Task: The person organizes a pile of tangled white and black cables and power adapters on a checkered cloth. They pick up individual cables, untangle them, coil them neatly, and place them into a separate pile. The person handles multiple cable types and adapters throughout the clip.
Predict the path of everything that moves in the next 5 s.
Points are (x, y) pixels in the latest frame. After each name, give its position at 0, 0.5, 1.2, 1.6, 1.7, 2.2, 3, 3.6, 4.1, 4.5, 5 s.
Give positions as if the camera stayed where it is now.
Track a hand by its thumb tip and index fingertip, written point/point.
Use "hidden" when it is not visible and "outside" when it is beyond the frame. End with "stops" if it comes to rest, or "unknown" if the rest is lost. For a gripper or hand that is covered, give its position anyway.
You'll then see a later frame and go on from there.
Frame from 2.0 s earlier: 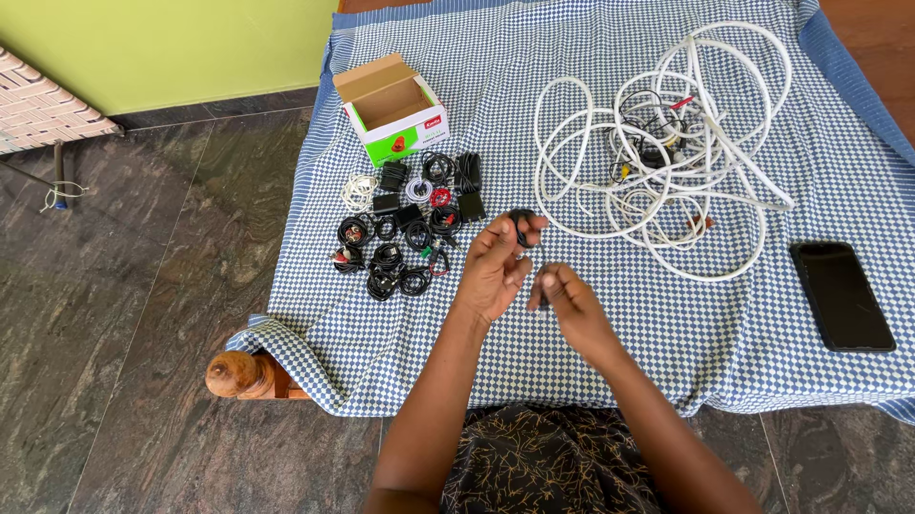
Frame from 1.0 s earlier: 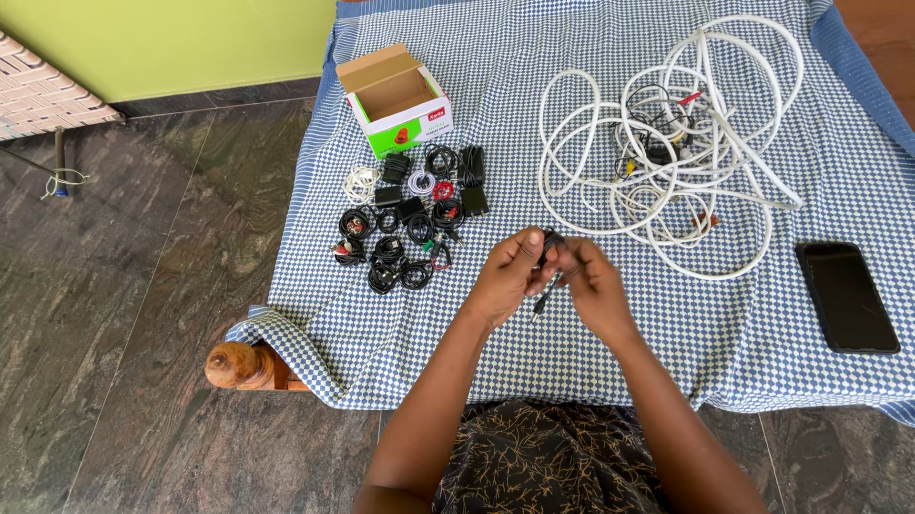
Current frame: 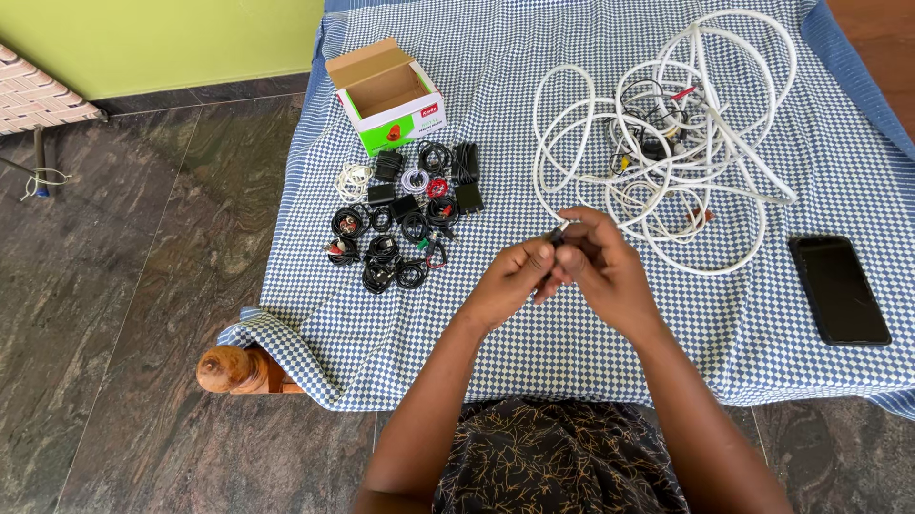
short black cable: (555, 243) (560, 244) (551, 252) (542, 263) (541, 263) (535, 257) (544, 259) (550, 250) (539, 249) (533, 254) (522, 254)
left hand: (546, 243)/(560, 271) (559, 240)/(556, 253) (564, 259)/(550, 242) (542, 244)/(534, 233) (539, 240)/(533, 235) (535, 236)/(531, 236) (534, 268)/(541, 234) (534, 259)/(544, 231) (533, 255)/(533, 248) (533, 260)/(534, 260) (516, 257)/(521, 254)
right hand: (558, 251)/(559, 210) (564, 259)/(578, 217) (560, 257)/(555, 228) (546, 260)/(551, 224) (544, 261)/(550, 231) (536, 268)/(542, 236) (558, 232)/(559, 221) (547, 261)/(544, 233) (549, 247)/(549, 234) (544, 255)/(539, 231) (534, 252)/(526, 240)

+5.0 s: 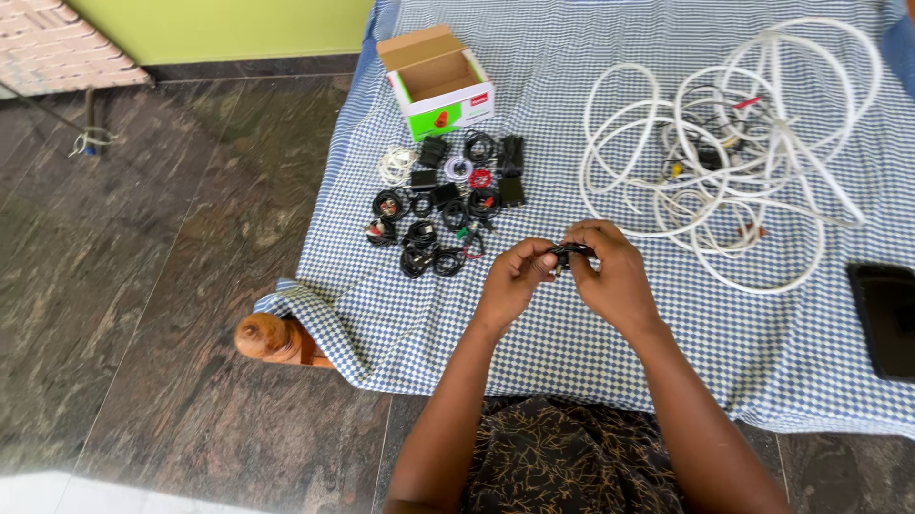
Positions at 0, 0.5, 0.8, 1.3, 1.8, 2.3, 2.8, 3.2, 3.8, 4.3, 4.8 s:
short black cable: (566, 256) (458, 217) (403, 180) (383, 189) stops
black power adapter with cord: (708, 157) (708, 157) (708, 157) (708, 157) (708, 157) (708, 157) (681, 176) (677, 180) (731, 164) (769, 171) (720, 214)
tangle of white cables: (723, 160) (723, 160) (723, 160) (723, 160) (738, 191) (705, 201) (675, 210) (675, 209) (680, 212) (710, 149) (693, 180)
left hand: (557, 258)/(561, 255) (452, 219)/(454, 213) (397, 193)/(402, 184) (376, 184)/(373, 181) (638, 194)/(650, 180) (646, 215)/(649, 189) (605, 224)/(619, 189) (695, 195)/(701, 171) (672, 242)/(668, 205) (667, 169)/(677, 161) (708, 193)/(699, 186)
right hand: (577, 255)/(569, 241) (466, 218)/(460, 207) (413, 185)/(412, 179) (424, 177)/(424, 174) (647, 237)/(643, 223) (673, 260)/(669, 252) (685, 183)/(683, 169) (669, 195)/(675, 176) (719, 169)/(719, 152) (779, 150)/(759, 160) (714, 213)/(724, 203)

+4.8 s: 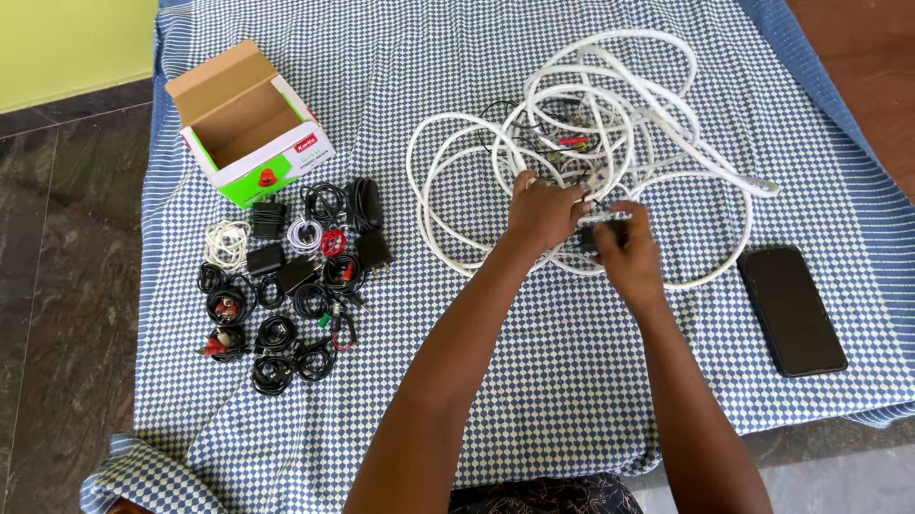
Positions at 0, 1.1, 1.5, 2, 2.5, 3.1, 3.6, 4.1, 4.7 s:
black power adapter with cord: (603, 236) (577, 239) (548, 197) (617, 299) (612, 255) (713, 159) (667, 300) (676, 266) (610, 206)
tangle of white cables: (586, 164) (566, 204) (570, 198) (578, 197) (573, 195) (579, 221) (583, 215) (584, 196) (588, 211)
left hand: (590, 206)/(582, 195) (570, 238)/(585, 201) (554, 216)/(547, 179) (567, 269)/(569, 251) (564, 208)/(568, 200) (579, 251)/(578, 222) (599, 276)/(585, 245) (612, 219)/(593, 218) (614, 248)/(600, 229)
right hand: (599, 230)/(608, 216) (594, 228)/(591, 208) (614, 222)/(620, 208) (584, 306)/(610, 267) (602, 259)/(626, 246) (717, 173)/(720, 167) (668, 303)/(674, 293) (661, 266)/(684, 247) (610, 210)/(618, 185)

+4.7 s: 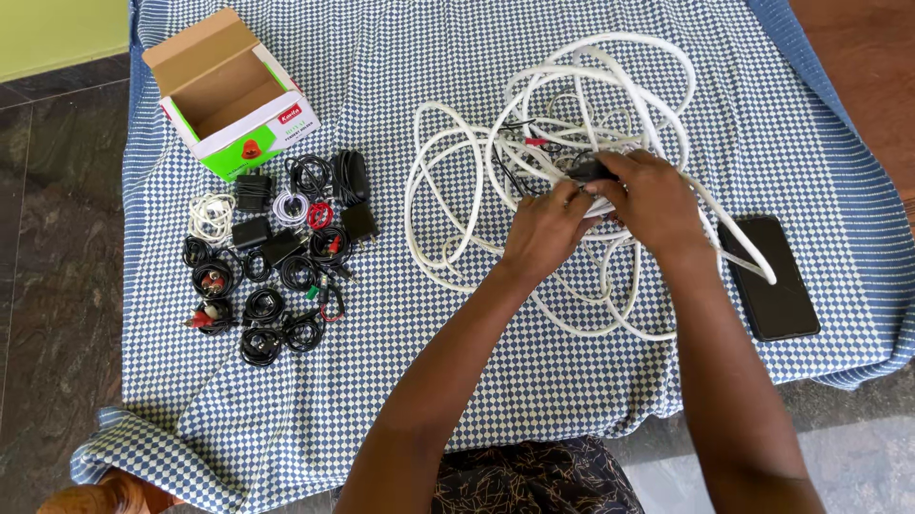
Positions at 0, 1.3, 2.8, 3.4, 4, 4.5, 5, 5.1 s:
black power adapter with cord: (592, 171) (588, 104) hidden hidden (634, 155) (630, 215) (671, 196) (680, 190)
tangle of white cables: (572, 178) (606, 147) (578, 173) (588, 194) (584, 190) (587, 187) (580, 181) (581, 183)
left hand: (597, 217)/(584, 198) (559, 111)/(559, 108) (543, 191)/(540, 187) (549, 172)/(547, 166) (525, 143)/(518, 141) (594, 177)/(580, 148) (594, 222)/(581, 229) (596, 229)/(587, 223)
right hand: (593, 177)/(600, 152) (639, 184)/(641, 173) (596, 168)/(612, 156) (615, 182)/(603, 180) (713, 186)/(697, 172) (647, 136)/(645, 148) (723, 122)/(704, 145) (735, 126)/(715, 147)

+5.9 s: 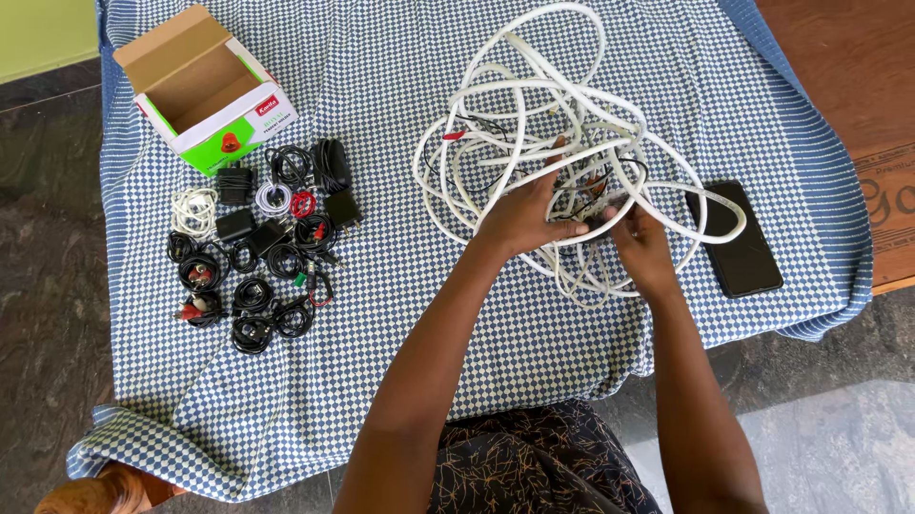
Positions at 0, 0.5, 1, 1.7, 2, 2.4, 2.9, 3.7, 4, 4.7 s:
black power adapter with cord: (629, 221) (642, 216) (663, 212) (592, 176) (556, 181) (546, 194) (562, 207) (554, 203) (570, 234) (605, 248)
tangle of white cables: (555, 164) (558, 163) (562, 167) (559, 168) (558, 166) (550, 170) (550, 178) (538, 179) (542, 182) (535, 175)
left hand: (588, 235)/(558, 137) (585, 232)/(542, 138) (585, 228)/(578, 171) (587, 194)/(568, 142) (558, 192)/(552, 144) (539, 209)/(553, 196) (548, 219)/(562, 203) (539, 180)/(544, 178) (548, 187)/(557, 191) (543, 213)/(602, 204)
right hand: (617, 212)/(620, 198) (653, 211)/(659, 200) (710, 161)/(702, 164) (629, 152)/(638, 125) (637, 196)/(635, 188) (608, 178)/(618, 163) (588, 205)/(597, 177) (550, 226)/(563, 190) (564, 255)/(569, 217) (612, 232)/(627, 212)

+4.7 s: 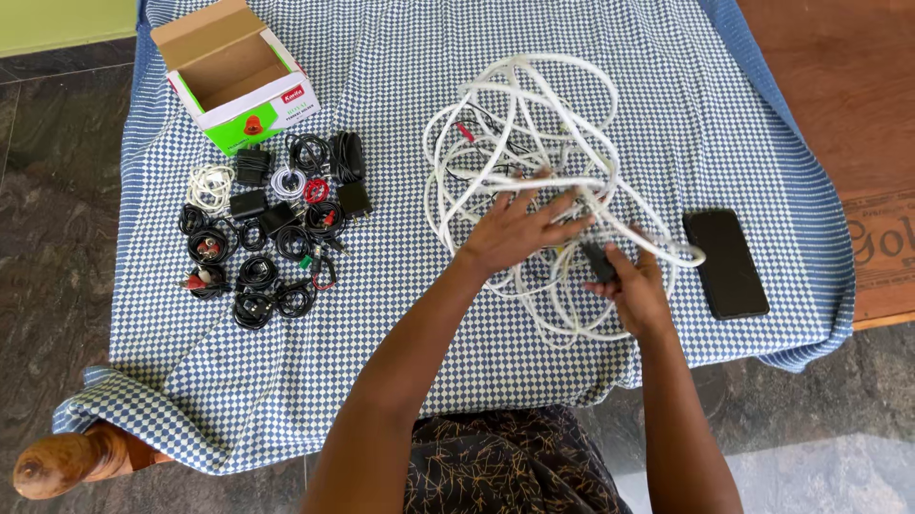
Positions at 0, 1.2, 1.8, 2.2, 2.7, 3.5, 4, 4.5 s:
black power adapter with cord: (599, 261) (690, 151) (581, 248) (567, 266) (566, 262) (574, 274) (563, 275) (563, 275)
tangle of white cables: (536, 186) (530, 163) (502, 161) (499, 171) (497, 162) (498, 176) (501, 172) (495, 178)
left hand: (541, 223)/(598, 218) (552, 211)/(541, 196) (520, 150)/(513, 148) (529, 193)/(498, 186) (487, 195)/(487, 180) (499, 261)/(489, 262) (492, 250)/(479, 260) (512, 232)/(519, 211)
right hand: (607, 245)/(622, 228) (712, 141)/(711, 161) (580, 238)/(596, 202) (564, 263)/(575, 221) (549, 266)/(552, 249) (566, 261)/(585, 242) (558, 209)/(562, 195) (590, 184)/(589, 186)

